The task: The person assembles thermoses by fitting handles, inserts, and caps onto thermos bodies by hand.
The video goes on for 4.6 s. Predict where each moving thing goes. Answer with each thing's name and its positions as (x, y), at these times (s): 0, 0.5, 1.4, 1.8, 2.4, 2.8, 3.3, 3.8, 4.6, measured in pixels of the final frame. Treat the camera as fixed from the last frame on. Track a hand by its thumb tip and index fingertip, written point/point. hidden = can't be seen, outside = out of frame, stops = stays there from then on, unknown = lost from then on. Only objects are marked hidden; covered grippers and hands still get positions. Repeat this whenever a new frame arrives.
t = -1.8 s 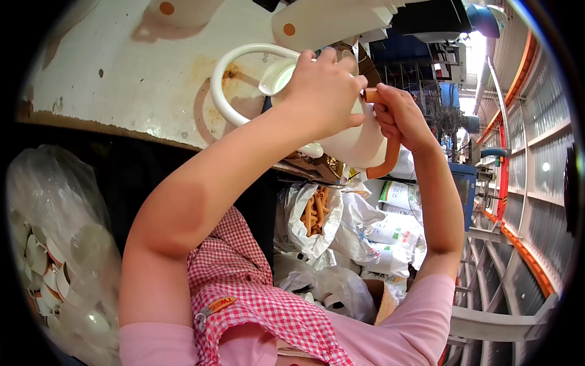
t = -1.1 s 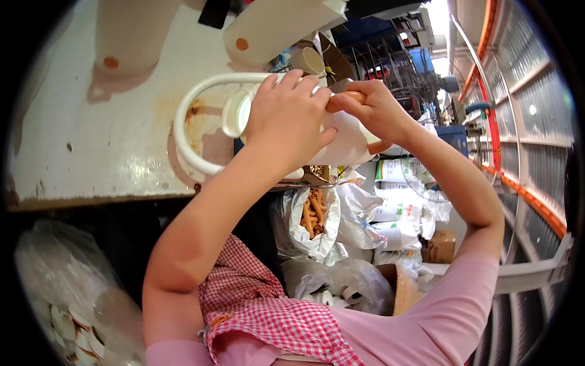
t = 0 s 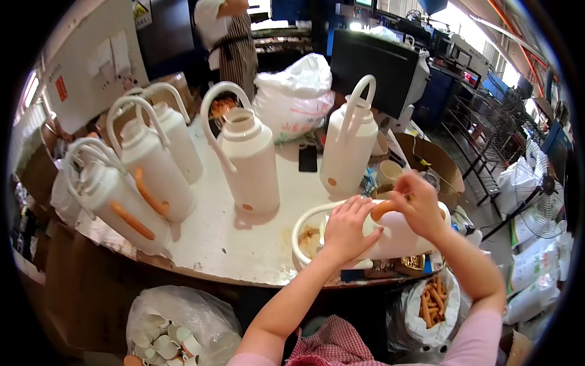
white thermos body: (388, 231) (402, 231) (307, 272) (304, 291) (301, 284) (303, 284) stops
orange side handle: (391, 207) (419, 201) (288, 236) (284, 260) (272, 261) stops
small brass screw: hidden hidden hidden hidden (414, 261) (377, 209) (367, 215) stops
small silver washer: hidden hidden hidden hidden hidden hidden hidden (372, 253) (379, 214)
left hand: (378, 229)/(373, 204) (407, 208)/(398, 197) (265, 257)/(253, 247) (262, 282)/(252, 270) (247, 278)/(239, 269) (256, 283)/(242, 272) (251, 284)/(236, 273) stops
right hand: (388, 198)/(396, 195) (441, 227)/(436, 225) (407, 261)/(407, 261) (412, 256)/(414, 256) (416, 263)/(416, 262) (385, 214)/(384, 208) (372, 215)/(371, 212) (373, 254)/(373, 249) (383, 216)/(383, 214)

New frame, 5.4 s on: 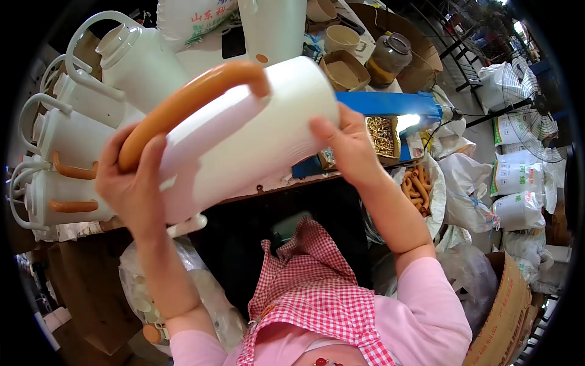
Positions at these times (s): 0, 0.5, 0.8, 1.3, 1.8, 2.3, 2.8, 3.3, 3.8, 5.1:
white thermos body: (247, 137) (279, 115) (277, 118) (282, 123) (274, 126) (275, 126) (276, 124) (269, 126) (195, 153) (353, 260)
orange side handle: (190, 99) (245, 68) (247, 66) (294, 58) (307, 68) (309, 71) (314, 73) (305, 77) (185, 136) (321, 267)
left hand: (156, 136)/(141, 129) (218, 90)/(198, 84) (222, 87)/(204, 81) (301, 67)/(282, 64) (316, 79)/(294, 78) (312, 80)/(293, 71) (315, 85)/(290, 79) (312, 82)/(300, 78) (207, 128)/(197, 120) (320, 268)/(320, 248)
right hand: (312, 118)/(300, 108) (346, 107)/(330, 96) (343, 104)/(329, 97) (345, 100)/(329, 98) (344, 100)/(325, 97) (345, 100)/(326, 96) (345, 102)/(328, 95) (343, 107)/(329, 103) (427, 229)/(434, 221) (399, 276)/(411, 240)

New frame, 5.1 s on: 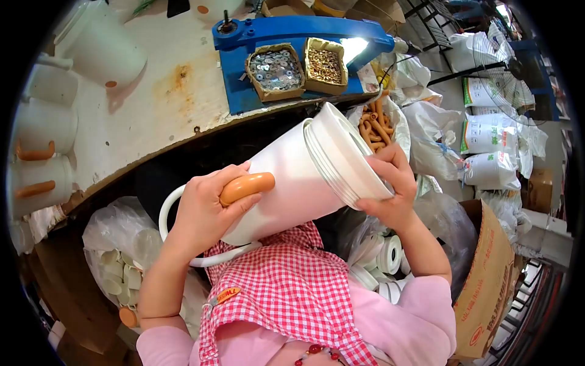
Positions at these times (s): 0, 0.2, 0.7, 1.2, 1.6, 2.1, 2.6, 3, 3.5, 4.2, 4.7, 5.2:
white thermos body: (288, 183) (281, 185) (273, 185) (236, 186) (34, 172) (46, 159) stops
orange side handle: (242, 188) (243, 192) (249, 202) (176, 232) (45, 173) (51, 163) stops
white round base cap: (350, 154) (352, 153) (345, 152) (350, 130) (111, 157) (92, 156) stops
white thermos body: (103, 46) (103, 46) (103, 46) (103, 46) (103, 46) (103, 46) (155, 139) (236, 200) (236, 198) (233, 194) (241, 197) (243, 195)
small brass screw: hidden hidden hidden hidden hidden hidden hidden hidden hidden hidden (253, 16) (227, 16)
left hand: (252, 199)/(250, 175) (251, 204)/(251, 182) (268, 211)/(256, 182) (186, 230)/(173, 206) (69, 170)/(68, 165) unknown
right hand: (353, 206)/(362, 159) (344, 203)/(354, 155) (359, 183)/(350, 153) (366, 118)/(335, 119) (327, 139)/(309, 145) (302, 152)/(293, 158) (258, 134)/(234, 139) (298, 181)/(296, 188) (323, 61)/(324, 62) (323, 59)/(323, 57) (262, 12)/(259, 12) (230, 5)/(229, 6)

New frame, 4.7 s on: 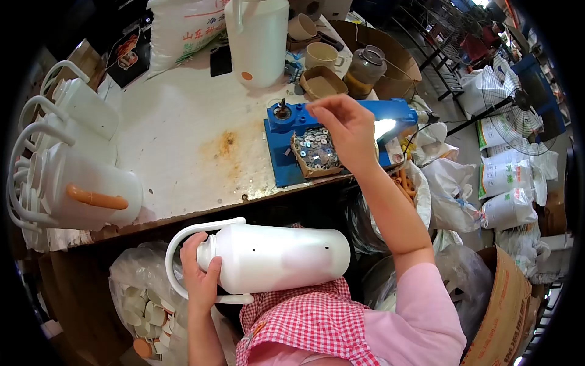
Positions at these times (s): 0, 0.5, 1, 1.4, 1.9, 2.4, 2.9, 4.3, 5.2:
white thermos body: (279, 258) (281, 257) (281, 258) (280, 259) (281, 260) (281, 259) (276, 262) (315, 126) (317, 127)
small brass screw: (308, 108) (283, 102) (282, 104) (284, 101) (284, 101) (284, 101) (284, 101) hidden hidden
small silver washer: hidden hidden hidden (304, 152) (309, 153) (282, 94) (283, 95) hidden hidden
left hand: (219, 260)/(204, 237) (220, 260)/(203, 237) (218, 260)/(202, 236) (215, 260)/(200, 232) (215, 259)/(199, 234) (205, 253)/(199, 236) (193, 263)/(192, 249) (224, 115)/(229, 109) (230, 115)/(231, 108)
right hand: (317, 108)/(314, 106) (288, 93)/(286, 93) (281, 99)/(282, 95) (311, 155)/(309, 149) (314, 156)/(312, 151) (293, 95)/(291, 94) (296, 98)/(296, 98) (387, 118)/(386, 104) (385, 118)/(383, 107)

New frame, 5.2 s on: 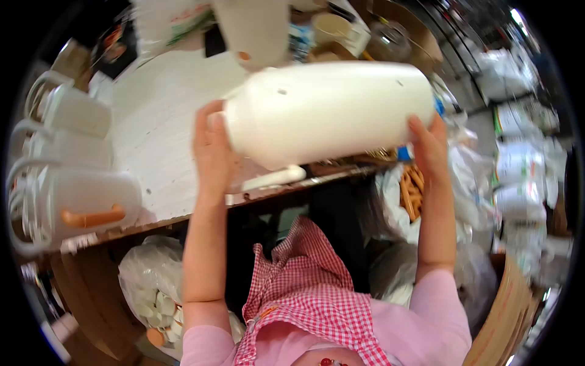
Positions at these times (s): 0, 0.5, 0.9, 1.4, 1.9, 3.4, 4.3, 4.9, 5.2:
white thermos body: (327, 112) (361, 120) (355, 114) (355, 113) (367, 113) (312, 142) (301, 134) (290, 125) (296, 127)
orange side handle: hidden hidden (423, 191) (447, 204) (361, 264) (364, 99) (279, 84) (280, 85) (283, 88)
left hand: (218, 116)/(221, 104) (303, 95)/(294, 69) (298, 92)/(289, 66) (297, 93)/(291, 69) (307, 111)/(297, 78) (294, 115)/(273, 85) (297, 117)/(272, 92) (290, 118)/(269, 86) (290, 117)/(271, 85)
right hand: (411, 116)/(408, 99) (447, 189)/(441, 191) (417, 195)/(423, 196) (436, 209)/(447, 203) (368, 268)/(364, 254) (271, 69)/(300, 75) (259, 79)/(288, 75) (262, 81)/(293, 76) (263, 72)/(287, 77)

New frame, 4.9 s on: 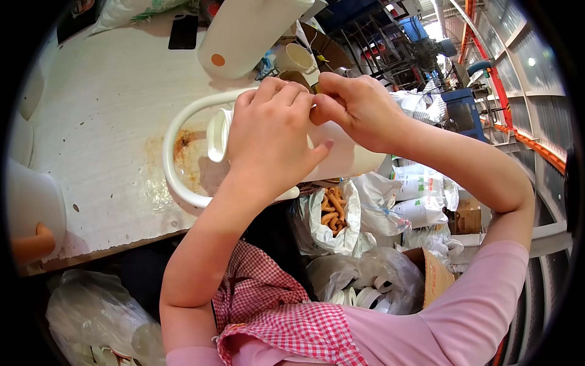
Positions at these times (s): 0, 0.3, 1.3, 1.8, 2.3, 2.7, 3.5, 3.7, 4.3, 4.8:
white thermos body: (320, 146) (324, 149) (341, 152) (216, 215) (201, 247) (216, 247) (223, 254) (223, 254) (217, 246) (218, 246)
orange side handle: (322, 110) (324, 113) (363, 77) (130, 134) (117, 227) (132, 242) (142, 250) (140, 249) (133, 236) (139, 237)
small brass screw: hidden hidden hidden hidden (322, 153) (323, 156) (287, 112) stops
small silver washer: hidden hidden hidden hidden hidden hidden hidden hidden (287, 167) (304, 161)
left hand: (318, 140)/(309, 106) (317, 139)/(311, 106) (358, 83)/(326, 68) (104, 247)/(76, 232) (111, 295)/(92, 279) (135, 305)/(104, 291) (145, 309)/(109, 297) (143, 311)/(108, 298) (127, 300)/(96, 281) (132, 299)/(96, 281)
right hand: (313, 101)/(328, 105) (318, 94)/(323, 104) (400, 145)/(393, 138) (326, 157)/(323, 157) (335, 158)/(335, 155) (336, 162)/(338, 159) (313, 120)/(311, 112) (313, 121)/(311, 113) (295, 170)/(290, 165) (308, 165)/(306, 162)

